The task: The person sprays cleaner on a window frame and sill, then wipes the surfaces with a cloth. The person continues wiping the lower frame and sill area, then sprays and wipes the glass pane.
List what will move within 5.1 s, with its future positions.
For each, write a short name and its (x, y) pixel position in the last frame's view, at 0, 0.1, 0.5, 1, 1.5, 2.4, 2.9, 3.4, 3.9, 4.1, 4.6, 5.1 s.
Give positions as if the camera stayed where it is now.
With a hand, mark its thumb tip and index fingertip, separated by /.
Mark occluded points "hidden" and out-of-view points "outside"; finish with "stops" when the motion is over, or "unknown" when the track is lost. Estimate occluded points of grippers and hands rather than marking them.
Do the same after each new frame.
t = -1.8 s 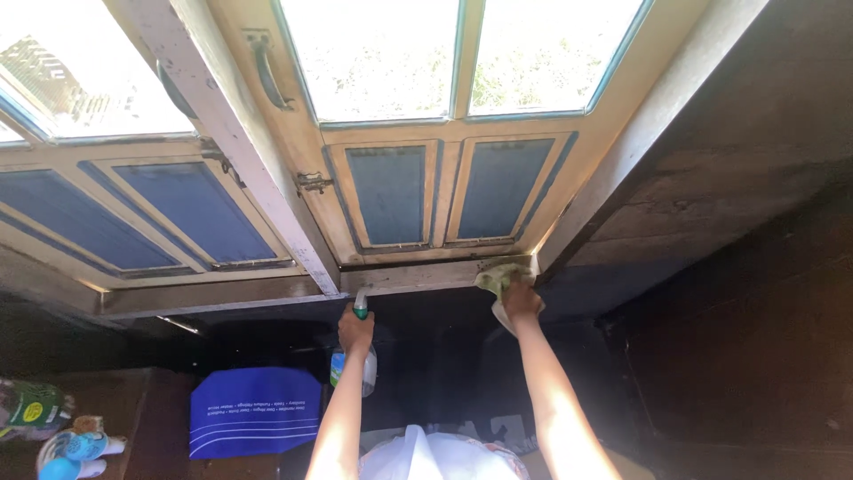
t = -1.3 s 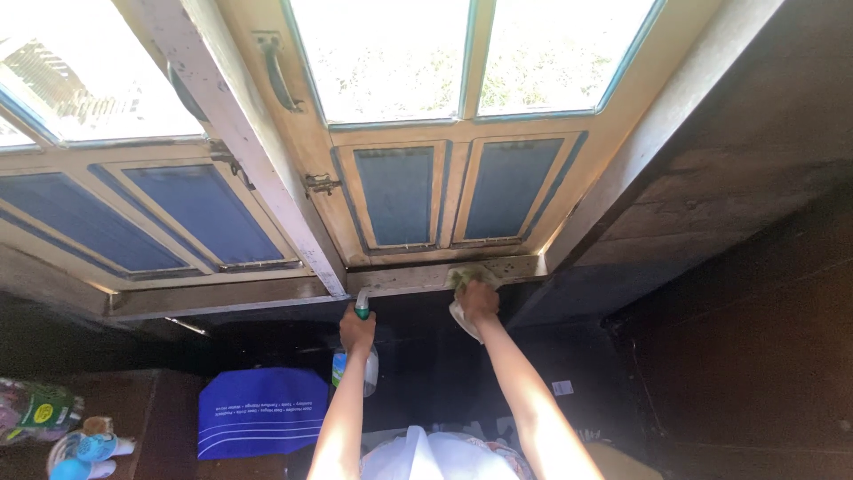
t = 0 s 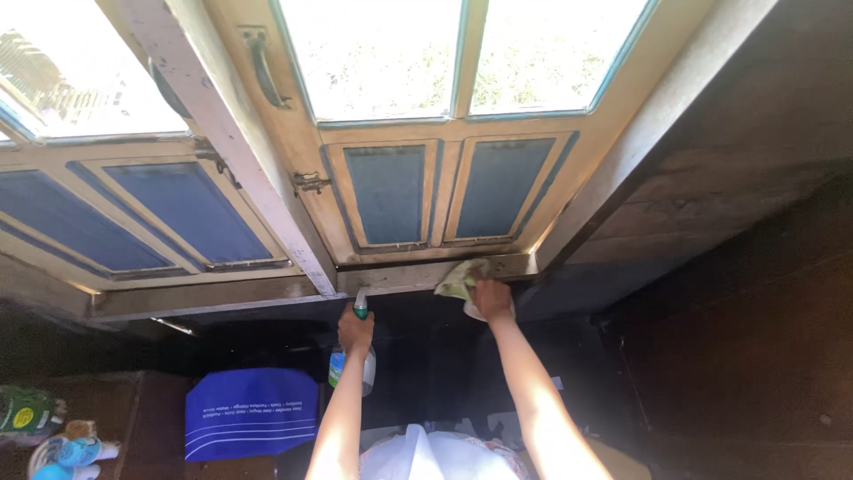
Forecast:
light green cloth: (468, 283) (476, 282) (504, 286) (447, 283) (398, 284) (460, 285) (494, 280) (493, 279) (436, 282) (411, 283) (414, 291) (456, 288)
right hand: (472, 289)/(481, 298) (482, 291)/(492, 297) (504, 287)/(512, 288) (442, 288)/(450, 294) (403, 297)/(411, 303) (465, 296)/(468, 281) (498, 286)/(509, 289) (484, 288)/(501, 282) (433, 293)/(442, 300) (412, 300)/(422, 308) (420, 302)/(433, 303) (462, 296)/(465, 286)

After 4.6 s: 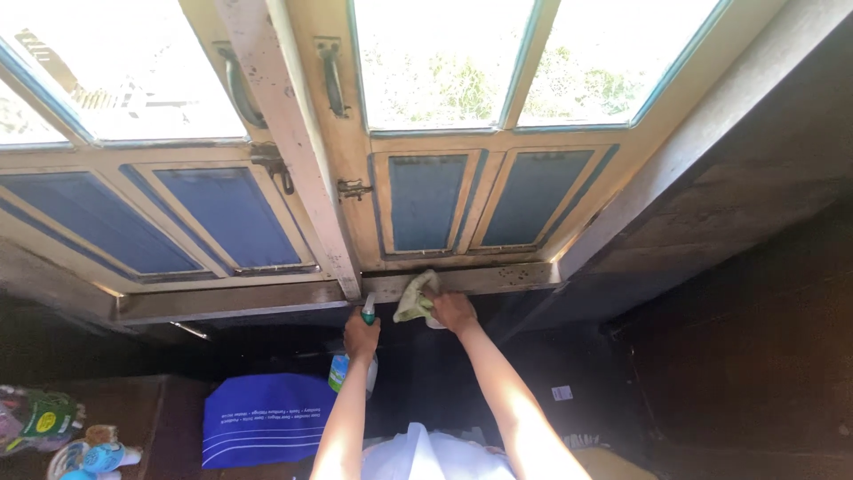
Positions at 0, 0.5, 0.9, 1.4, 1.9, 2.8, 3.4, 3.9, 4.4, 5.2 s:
clear spray bottle with green and white nozzle: (357, 353) (366, 354) (370, 356) (369, 355) (344, 358) (292, 377) (282, 373) (273, 377) (271, 366) (219, 330)
light green cloth: (420, 297) (460, 294) (487, 292) (495, 294) (454, 319) (400, 314) (397, 317) (384, 319) (371, 312) (335, 304)
left hand: (376, 318)/(362, 308) (386, 318)/(370, 307) (389, 319)/(373, 309) (392, 320)/(379, 308) (368, 326)/(357, 315) (311, 341)/(301, 332) (296, 335)/(284, 327) (287, 339)/(274, 332) (285, 326)/(272, 317) (239, 300)/(230, 287)
right hand: (427, 309)/(439, 310) (466, 303)/(469, 292) (492, 301)/(500, 304) (498, 296)/(510, 303) (458, 313)/(471, 327) (409, 321)/(416, 303) (401, 313)/(412, 300) (386, 313)/(395, 300) (374, 307)/(383, 292) (344, 300)/(355, 290)

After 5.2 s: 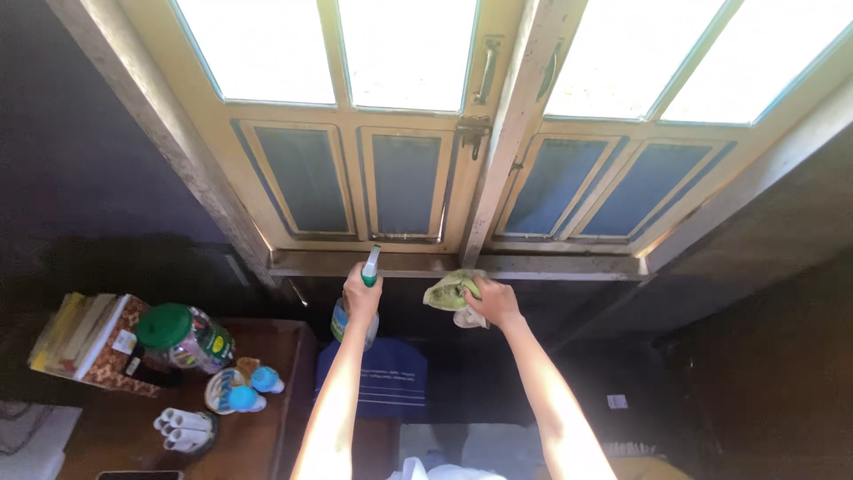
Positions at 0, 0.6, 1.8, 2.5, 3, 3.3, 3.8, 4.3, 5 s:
clear spray bottle with green and white nozzle: (359, 301) (348, 229) (389, 93) (376, 97) (377, 96) (373, 92) (364, 96) stops
light green cloth: (456, 293) (459, 179) (490, 100) (493, 107) stops
left hand: (377, 278)/(371, 267) (364, 199)/(354, 185) (420, 45)/(409, 40) (387, 37)/(381, 41) (385, 40)/(379, 39) (381, 27)/(377, 28) (379, 27)/(375, 27) (387, 31)/(383, 31) (382, 42)/(375, 40)
right hand: (465, 291)/(474, 284) (462, 199)/(475, 188) (492, 121)/(505, 95) (490, 125)/(508, 100) stops

